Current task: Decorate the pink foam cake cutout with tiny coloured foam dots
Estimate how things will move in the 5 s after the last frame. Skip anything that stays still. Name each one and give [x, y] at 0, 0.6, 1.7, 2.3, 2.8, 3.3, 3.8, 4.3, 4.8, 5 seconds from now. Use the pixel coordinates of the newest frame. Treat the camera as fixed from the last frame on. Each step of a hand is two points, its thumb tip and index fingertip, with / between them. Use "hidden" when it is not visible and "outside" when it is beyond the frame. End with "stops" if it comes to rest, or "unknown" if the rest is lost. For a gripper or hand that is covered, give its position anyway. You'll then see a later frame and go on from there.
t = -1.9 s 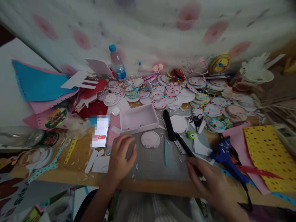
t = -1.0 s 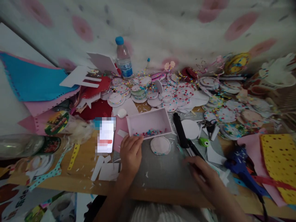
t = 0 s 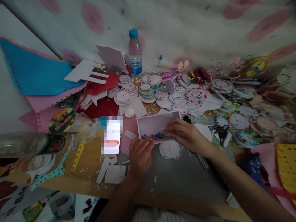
pale pink rectangular box: [159, 127] [159, 126] [158, 126] [159, 126] [159, 126] [159, 125] [162, 126] [167, 124] [163, 128] [161, 128]
teal tweezers: [175, 132] [173, 131] [173, 131] [172, 131] [173, 128] [182, 122] [201, 126] [196, 136] [213, 144] [224, 153]
left hand: [148, 146]/[156, 142] [148, 146]/[156, 142] [147, 145]/[156, 142] [148, 146]/[156, 141] [147, 146]/[156, 142] [147, 145]/[156, 142] [152, 142]/[157, 139] [183, 134]/[182, 135] [150, 123]/[152, 118] [146, 148]/[151, 141]
right hand: [168, 134]/[164, 133] [166, 132]/[166, 133] [166, 131]/[167, 132] [166, 131]/[167, 133] [167, 128]/[168, 129] [179, 124]/[179, 123] [207, 122]/[205, 124] [211, 136]/[208, 141] [237, 147]/[232, 152] [247, 159]/[242, 161]

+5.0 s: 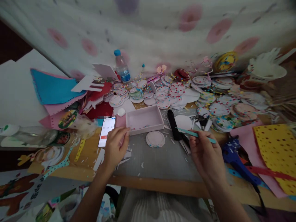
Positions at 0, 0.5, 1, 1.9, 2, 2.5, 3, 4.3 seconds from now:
teal tweezers: [196, 135] [180, 173] [182, 167] [183, 162] [182, 164] [176, 166] [191, 161] [181, 165]
smartphone: [106, 131] [106, 131] [106, 131] [106, 131] [106, 131] [106, 131] [107, 132] [101, 134]
tiny blue foam dot: hidden hidden hidden [150, 162] [150, 163] [151, 166] [167, 158] hidden
left hand: [127, 134]/[131, 129] [117, 160]/[121, 154] [123, 163]/[127, 159] [150, 163]/[157, 168] [150, 163]/[156, 170] [150, 166]/[156, 174] [112, 139]/[101, 132] [125, 154]/[131, 153]
right hand: [199, 132]/[200, 136] [175, 172]/[172, 173] [176, 165]/[179, 168] [179, 163]/[183, 163] [178, 164]/[183, 163] [174, 165]/[179, 165] [187, 160]/[193, 161] [179, 170]/[181, 174]

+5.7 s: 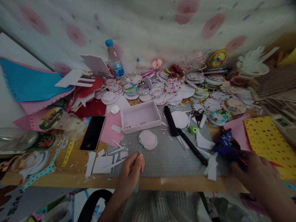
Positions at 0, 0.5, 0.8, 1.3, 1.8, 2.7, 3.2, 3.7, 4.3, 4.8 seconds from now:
teal tweezers: [139, 171] [143, 159] [143, 159] [150, 178] [153, 179] [153, 179] [152, 176] [149, 182] [170, 173] [170, 160]
dark blue hot glue gun: [230, 150] [224, 157] [219, 162] [207, 175] [211, 178] [211, 179] [226, 167] [237, 158] [237, 155] [237, 155]
tiny blue foam dot: [141, 147] [142, 139] [144, 143] [156, 163] [160, 164] [161, 165] [156, 160] [148, 152] [152, 149] [155, 146]
left hand: [142, 153]/[140, 169] [144, 146]/[146, 157] [146, 150]/[145, 163] [154, 175]/[149, 195] [157, 177]/[151, 197] [157, 179]/[150, 200] [156, 170]/[152, 192] [152, 159]/[153, 177] [160, 154]/[158, 171] [150, 170]/[152, 158]

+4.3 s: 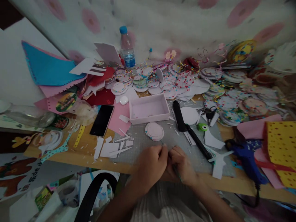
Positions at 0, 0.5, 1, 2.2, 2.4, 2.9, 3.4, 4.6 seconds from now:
teal tweezers: [173, 164] [175, 152] [173, 152] [172, 153] [172, 153] [173, 152] [176, 154] [184, 122]
left hand: [165, 146]/[162, 161] [153, 160]/[157, 149] [158, 162]/[161, 144] [158, 163]/[160, 145] [156, 162]/[159, 144] [148, 156]/[152, 151] [149, 155]/[153, 151] [135, 127]/[138, 125]
right hand: [169, 158]/[173, 167] [170, 148]/[174, 150] [169, 149]/[172, 150] [168, 150]/[170, 152] [168, 150]/[171, 152] [169, 149]/[172, 150] [170, 150]/[175, 152] [169, 118]/[172, 112]

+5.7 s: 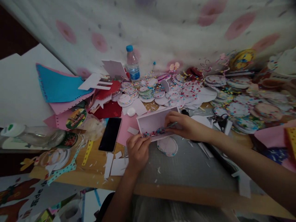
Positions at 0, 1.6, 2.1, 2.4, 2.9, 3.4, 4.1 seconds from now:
teal tweezers: [171, 128] [185, 116] [196, 116] [215, 148] [196, 197] [186, 203] [175, 181]
left hand: [148, 141]/[153, 140] [147, 138]/[151, 135] [153, 133]/[155, 128] [183, 146]/[191, 155] [186, 170]/[182, 188] [192, 193]/[185, 212] [179, 171]/[176, 188]
right hand: [167, 129]/[167, 129] [177, 117]/[180, 117] [187, 116]/[191, 116] [214, 150]/[213, 152] [211, 206]/[197, 203] [198, 176]/[192, 179] [180, 156]/[180, 163]

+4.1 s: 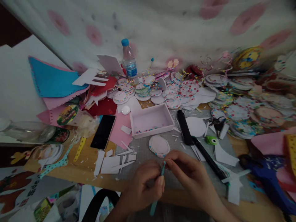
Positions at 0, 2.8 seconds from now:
teal tweezers: [159, 186] [153, 175]
left hand: [163, 176]/[159, 192] [156, 169]/[152, 183]

